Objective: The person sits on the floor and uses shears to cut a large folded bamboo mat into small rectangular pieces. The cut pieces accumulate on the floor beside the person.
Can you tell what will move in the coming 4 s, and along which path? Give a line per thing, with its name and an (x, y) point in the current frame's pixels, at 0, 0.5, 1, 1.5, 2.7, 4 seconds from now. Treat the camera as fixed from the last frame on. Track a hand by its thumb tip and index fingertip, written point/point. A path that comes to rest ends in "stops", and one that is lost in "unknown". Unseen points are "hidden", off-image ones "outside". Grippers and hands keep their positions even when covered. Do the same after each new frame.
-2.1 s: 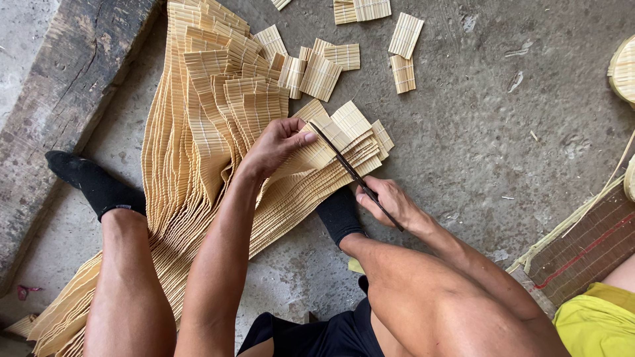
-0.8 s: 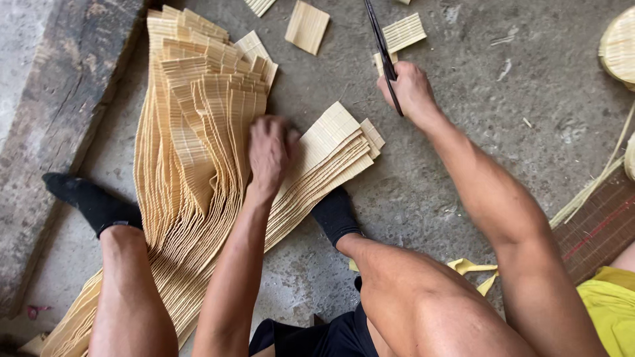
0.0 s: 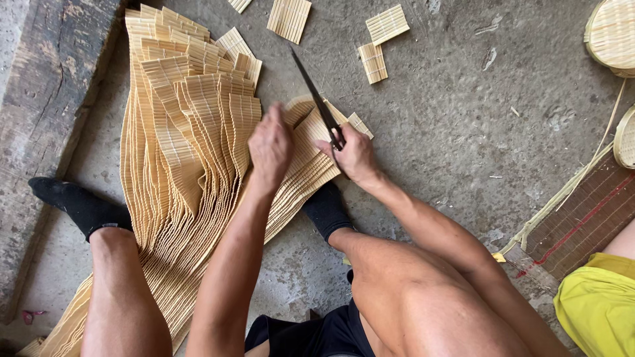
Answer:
large black shears: (325, 114) (358, 182) (330, 165) (332, 160) (321, 114) (321, 126)
long bamboo mat strip: (296, 119) (275, 133) (271, 151) (273, 156) (245, 110) (245, 110)
left hand: (281, 117)/(279, 106) (282, 115)/(286, 120) (279, 133)/(288, 132) (283, 133)/(292, 135) (280, 128)/(283, 132) (273, 132)/(273, 126)
right hand: (319, 143)/(338, 142) (361, 204)/(363, 192) (332, 190)/(333, 180) (339, 181)/(346, 183) (321, 148)/(341, 143) (325, 155)/(345, 151)

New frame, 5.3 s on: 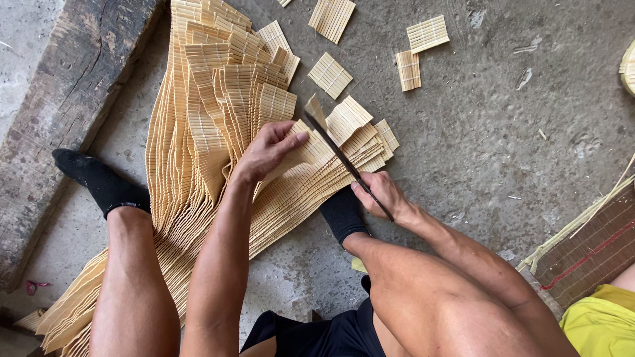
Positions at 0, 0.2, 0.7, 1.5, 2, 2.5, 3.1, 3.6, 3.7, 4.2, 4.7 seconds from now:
large black shears: (348, 166) (381, 144) (334, 116) (327, 109) (329, 107) (374, 186) (350, 167) (350, 158) (365, 145) (382, 157) (362, 172)
long bamboo mat strip: (296, 157) (269, 102) (263, 122) (263, 122) (263, 122) hidden hidden hidden hidden hidden hidden
long bamboo mat strip: hidden hidden (304, 158) (303, 164) (305, 147) (287, 140) (297, 160) (299, 160) (298, 158) (265, 118) hidden
long bamboo mat strip: hidden hidden hidden hidden hidden hidden hidden hidden hidden (319, 125) (302, 157)
small bamboo mat piece: (349, 117) (349, 117) (349, 117) (349, 117) (349, 117) (349, 117) (349, 117) (349, 117) (347, 118) (437, 47) (437, 47)
left hand: (302, 132)/(305, 138) (294, 110)/(277, 91) (329, 142)/(322, 123) (325, 141)/(329, 123) (314, 120)/(309, 115) (290, 117)/(294, 120) (312, 134)/(312, 140) (312, 137)/(315, 140) (304, 124)/(301, 129) (319, 124)/(318, 117) (314, 133)/(314, 138)
right hand: (355, 183)/(360, 186) (372, 172)/(376, 172) (338, 150)/(360, 141) (334, 141)/(347, 130) (335, 139)/(348, 125) (376, 206)/(378, 192) (356, 185)/(364, 185) (356, 173)/(363, 180) (365, 164)/(371, 172) (383, 191)/(383, 176) (368, 202)/(367, 193)

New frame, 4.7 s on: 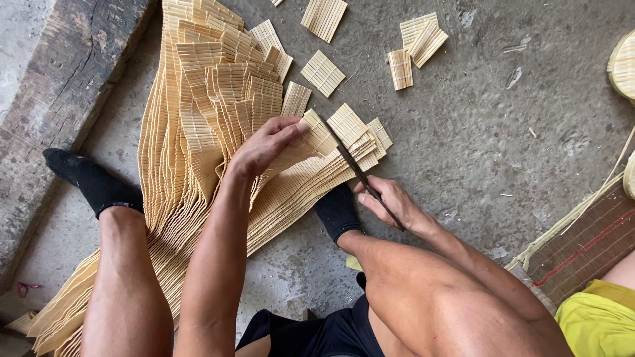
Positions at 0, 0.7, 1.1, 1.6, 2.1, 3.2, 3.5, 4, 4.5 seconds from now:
large black shears: (356, 169) (356, 174) (362, 168) (357, 163) (353, 169) (395, 127) (371, 156) (359, 177) (354, 175)
long bamboo mat strip: (296, 154) (300, 162) (300, 151) (309, 143) (299, 161) (259, 107) stops
long bamboo mat strip: hidden hidden hidden hidden hidden (332, 139) (309, 117) (297, 150) (301, 160)
left hand: (307, 129)/(307, 135) (319, 141)/(321, 143) (309, 126)/(310, 124) (319, 130)/(316, 132) (316, 134)/(319, 141) (332, 164)/(329, 126) (304, 125)/(306, 113) (304, 127)/(311, 132) (311, 138)/(320, 141)
right hand: (362, 198)/(361, 189) (361, 199)/(359, 186) (367, 187)/(379, 190) (363, 182)/(371, 179) (361, 192)/(364, 183) (387, 155)/(387, 148) (364, 174)/(373, 168) (364, 205)/(359, 193) (359, 201)/(356, 191)

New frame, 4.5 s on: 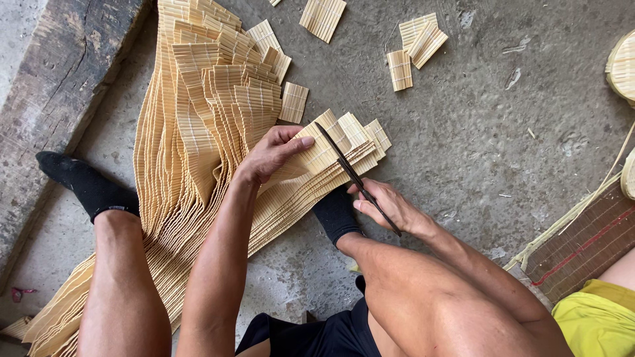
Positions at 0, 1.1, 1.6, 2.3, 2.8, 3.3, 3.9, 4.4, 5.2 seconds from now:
large black shears: (354, 176) (348, 125) (341, 118) (353, 176) (347, 170) (391, 148) (386, 165) (370, 150) (353, 176)
long bamboo mat strip: (301, 161) (261, 104) (261, 104) (261, 104) (261, 104) hidden hidden hidden hidden
long bamboo mat strip: hidden (327, 143) (323, 136) (287, 148) (286, 159) (275, 148) (267, 123) stops
long bamboo mat strip: hidden hidden hidden hidden hidden hidden (329, 143) (310, 119) (299, 168)
left hand: (311, 139)/(320, 142) (322, 143)/(318, 137) (312, 131)/(312, 126) (297, 122)/(305, 126) (302, 132)/(310, 138) (314, 145)/(311, 118) (335, 168)/(324, 144) (306, 120)/(308, 116) (314, 145)/(319, 148)
right hand: (359, 203)/(356, 192) (337, 159)/(361, 153) (338, 148)/(359, 146) (357, 201)/(356, 188) (351, 192)/(356, 190) (381, 176)/(377, 166) (386, 168)/(390, 174) (368, 175)/(372, 169) (361, 199)/(368, 198)

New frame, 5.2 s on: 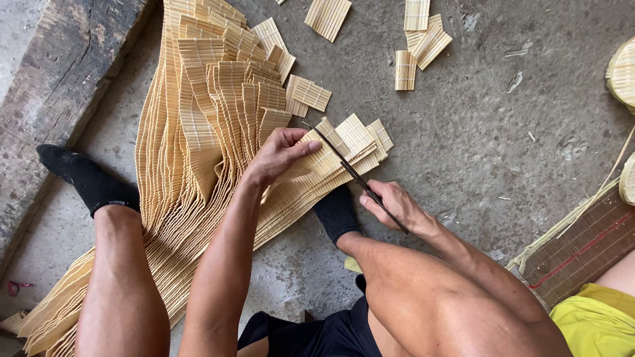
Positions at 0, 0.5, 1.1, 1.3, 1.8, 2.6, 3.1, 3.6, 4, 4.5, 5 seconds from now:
large black shears: (356, 177) (350, 168) (373, 168) (431, 127) (339, 124) (368, 173) (349, 176) (384, 154) (394, 166) (364, 185) (362, 183)
long bamboo mat strip: (303, 167) (308, 170) (273, 122) (273, 122) (273, 122) hidden hidden hidden hidden hidden hidden
long bamboo mat strip: hidden hidden (334, 151) (335, 148) (328, 142) (284, 140) (296, 163) (282, 130) (275, 125) stops
long bamboo mat strip: hidden hidden hidden hidden hidden hidden hidden (315, 165) (324, 130) (309, 162) (309, 171)
left hand: (319, 144)/(323, 148) (325, 150)/(329, 152) (336, 175)/(327, 143) (332, 159)/(327, 136) (324, 153)/(325, 136) (287, 117)/(296, 117) (307, 140)/(313, 144) (290, 117)/(285, 99) (325, 133)/(316, 125) (316, 140)/(324, 145) (323, 148)/(326, 156)
right hand: (364, 199)/(371, 199) (358, 188)/(364, 190) (383, 179)/(391, 190) (410, 154)/(410, 162) (328, 157)/(349, 148) (365, 193)/(380, 188) (350, 200)/(352, 190) (375, 182)/(372, 182) (390, 195)/(385, 169) (372, 212)/(365, 197) (369, 202)/(379, 205)

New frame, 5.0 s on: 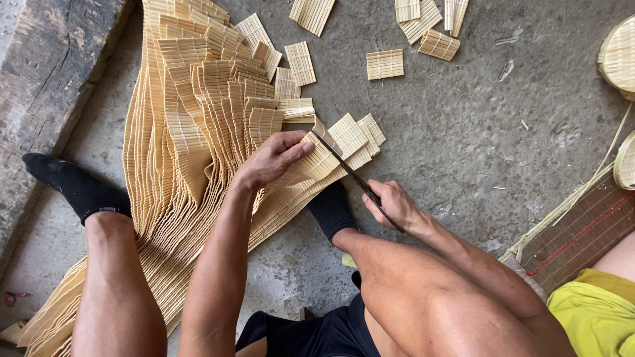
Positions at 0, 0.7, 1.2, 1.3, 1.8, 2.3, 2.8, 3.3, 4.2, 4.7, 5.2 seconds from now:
large black shears: (356, 178) (377, 171) (350, 134) (350, 139) (368, 191) (364, 194) (355, 176) (354, 174) (403, 94) (386, 179) (361, 197)
long bamboo mat strip: (301, 169) (269, 119) (269, 119) (269, 119) (269, 119) hidden hidden hidden hidden hidden hidden
long bamboo mat strip: hidden (332, 156) (325, 139) (324, 139) (319, 136) (297, 146) (300, 162) (303, 163) (279, 114) (279, 114) hidden
long bamboo mat strip: hidden hidden hidden hidden hidden hidden hidden hidden (330, 145) (306, 134) (291, 148)
left hand: (313, 145)/(318, 152) (331, 164)/(320, 141) (318, 138)/(320, 122) (314, 133)/(315, 121) (312, 132)/(312, 129) (295, 123)/(305, 129) (310, 138)/(320, 145) (312, 139)/(315, 150) (326, 152)/(311, 129) (307, 126)/(311, 122) (293, 118)/(302, 123)
right hand: (364, 197)/(375, 200) (381, 180)/(393, 178) (340, 163)/(354, 163) (342, 165)/(355, 166) (377, 210)/(382, 207) (376, 217)/(374, 202) (361, 204)/(357, 187) (361, 192)/(372, 196) (390, 123)/(394, 130) (384, 199)/(382, 179) (380, 220)/(381, 207)

